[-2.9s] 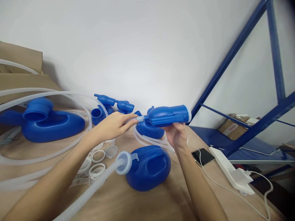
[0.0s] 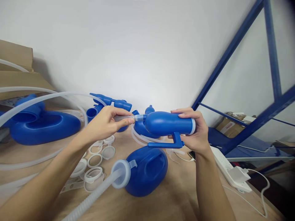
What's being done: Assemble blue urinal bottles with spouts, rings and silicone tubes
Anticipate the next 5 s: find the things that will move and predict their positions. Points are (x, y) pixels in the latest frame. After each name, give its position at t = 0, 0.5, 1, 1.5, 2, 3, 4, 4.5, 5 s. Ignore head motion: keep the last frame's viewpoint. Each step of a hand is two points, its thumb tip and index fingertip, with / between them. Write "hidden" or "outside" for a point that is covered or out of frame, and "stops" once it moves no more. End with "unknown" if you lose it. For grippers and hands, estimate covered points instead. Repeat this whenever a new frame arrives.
blue spout with handle: (169, 125) (172, 125) (172, 123) (173, 125) (176, 123) (169, 132) (167, 120) (165, 123) (167, 116)
left hand: (136, 120)/(135, 123) (138, 118)/(136, 122) (135, 116)/(136, 117) (137, 119)/(134, 120) (136, 117)/(136, 120) (138, 126)/(135, 129) (137, 113)/(138, 126) (144, 116)/(137, 132) (132, 113)/(131, 110)
right hand: (166, 138)/(178, 117) (168, 138)/(183, 118) (167, 138)/(183, 118) (169, 138)/(184, 118) (171, 138)/(187, 117) (165, 145)/(181, 128) (161, 133)/(181, 117) (161, 136)/(177, 121) (160, 127)/(179, 113)

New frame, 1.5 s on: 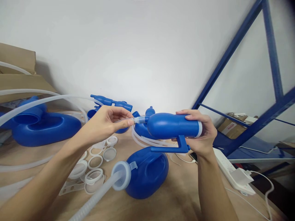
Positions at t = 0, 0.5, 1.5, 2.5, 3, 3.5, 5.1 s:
blue spout with handle: (173, 126) (176, 124) (169, 134) (167, 121) (165, 124) (166, 117) hidden
translucent tube with cap: (95, 198) (96, 198) (96, 198) (94, 198) (95, 199) (94, 201) (99, 192)
left hand: (137, 121)/(134, 122) (136, 118)/(136, 122) (138, 127)/(135, 131) (137, 114)/(138, 128) (144, 117)/(137, 134) (132, 114)/(131, 111) (140, 133)/(145, 132)
right hand: (169, 140)/(184, 119) (171, 139)/(187, 118) (165, 146)/(180, 129) (161, 134)/(180, 118) (161, 137)/(177, 123) (160, 128)/(179, 114) unknown

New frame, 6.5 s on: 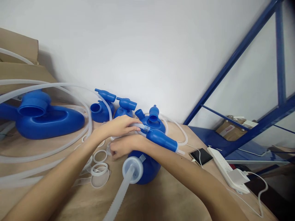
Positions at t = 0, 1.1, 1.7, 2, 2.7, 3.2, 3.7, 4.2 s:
blue spout with handle: (161, 139) (158, 138) (157, 139) (157, 139) (156, 138) (155, 138) (157, 139) (158, 140)
translucent tube with cap: (119, 198) (127, 196) stops
clear lid with strap: (110, 150) (175, 140) (174, 141) (174, 141) (172, 139) (172, 139) (174, 140) (175, 141)
left hand: (141, 129)/(142, 127) (153, 148)/(150, 130) (152, 149)/(150, 130) (152, 149)/(149, 130) (151, 147)/(148, 131) (151, 147)/(148, 131) stops
right hand: (113, 160)/(119, 158) (173, 130)/(170, 128) (169, 131)/(159, 129) (172, 137)/(162, 125) (162, 154)/(165, 142) (161, 151)/(159, 150) stops

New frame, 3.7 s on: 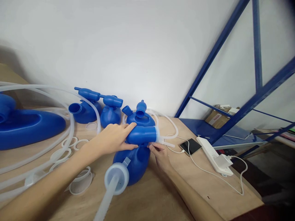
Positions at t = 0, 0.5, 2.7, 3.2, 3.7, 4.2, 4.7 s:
blue urinal bottle: (135, 163) (135, 163) (195, 106) (187, 124) (184, 127) stops
blue spout with handle: (142, 135) (142, 135) (235, 95) (204, 116) (201, 117) (200, 117) (198, 117)
translucent tube with cap: (106, 201) (106, 201) (124, 4) (139, 70) (132, 79) stops
clear lid with strap: (158, 134) (159, 135) (246, 105) (213, 120) (210, 121) (210, 120) (207, 118)
left hand: (136, 144)/(134, 128) (137, 144)/(134, 129) (124, 122)/(132, 116) (118, 130)/(124, 125) (110, 142)/(114, 130) (108, 141)/(113, 126) (110, 141)/(114, 127)
right hand: (148, 145)/(146, 146) (146, 145)/(146, 144) (196, 103)/(206, 98) (183, 117)/(190, 116) (177, 125)/(192, 121) (182, 121)/(190, 115) (180, 119)/(188, 115)

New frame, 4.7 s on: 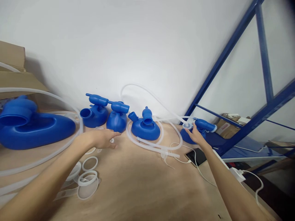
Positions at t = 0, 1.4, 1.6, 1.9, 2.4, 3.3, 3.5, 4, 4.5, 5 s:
blue urinal bottle: (146, 130) (146, 130) (146, 130) (146, 130) (144, 130) (142, 141) (142, 141) (143, 144) (145, 145) (147, 146)
blue spout with handle: (147, 116) (147, 116) (147, 116) (147, 116) (147, 116) (148, 125) (148, 125) (148, 127) (149, 128) (151, 127)
translucent tube with cap: (142, 144) (121, 148) (120, 153) (135, 149) (142, 159) stops
white plastic ring: hidden (86, 150) (91, 149) (96, 148) (98, 144) (126, 129) (128, 131) (134, 130) (136, 126) (130, 127)
left hand: (117, 147)/(120, 133) (94, 155)/(97, 143) unknown
right hand: (186, 127)/(194, 123) (150, 183)/(136, 163) (142, 180)/(134, 165) (144, 164)/(138, 157) (149, 129)/(154, 121) (151, 137)/(149, 124) (151, 137)/(149, 123) (148, 138)/(148, 124) (149, 138)/(148, 126) (147, 140)/(154, 112)

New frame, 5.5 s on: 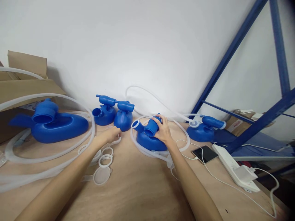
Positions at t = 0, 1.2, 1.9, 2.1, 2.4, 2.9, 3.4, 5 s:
blue spout with handle: (153, 126) (148, 127) (151, 130) (154, 133) (157, 131) (176, 123) (173, 124) (166, 121)
translucent tube with cap: (148, 153) (148, 153) (148, 153) (148, 153) (148, 153) (138, 144) (160, 139) (150, 152)
white plastic ring: (117, 140) (141, 126) (139, 123) (143, 126) (143, 127) (166, 117) (164, 118) (162, 112)
left hand: (117, 138)/(120, 137) (146, 136)/(145, 115) (141, 130)/(140, 115) (145, 137)/(144, 117) (146, 134)/(144, 116) (164, 166)/(169, 154) (163, 142)/(168, 137) (142, 124)/(135, 122)
right hand: (148, 131)/(150, 118) (139, 135)/(150, 121) (146, 130)/(141, 118) (154, 128)/(142, 122) (154, 123)/(145, 121) (176, 115)/(174, 117) (173, 117)/(168, 117) (171, 117)/(164, 119)

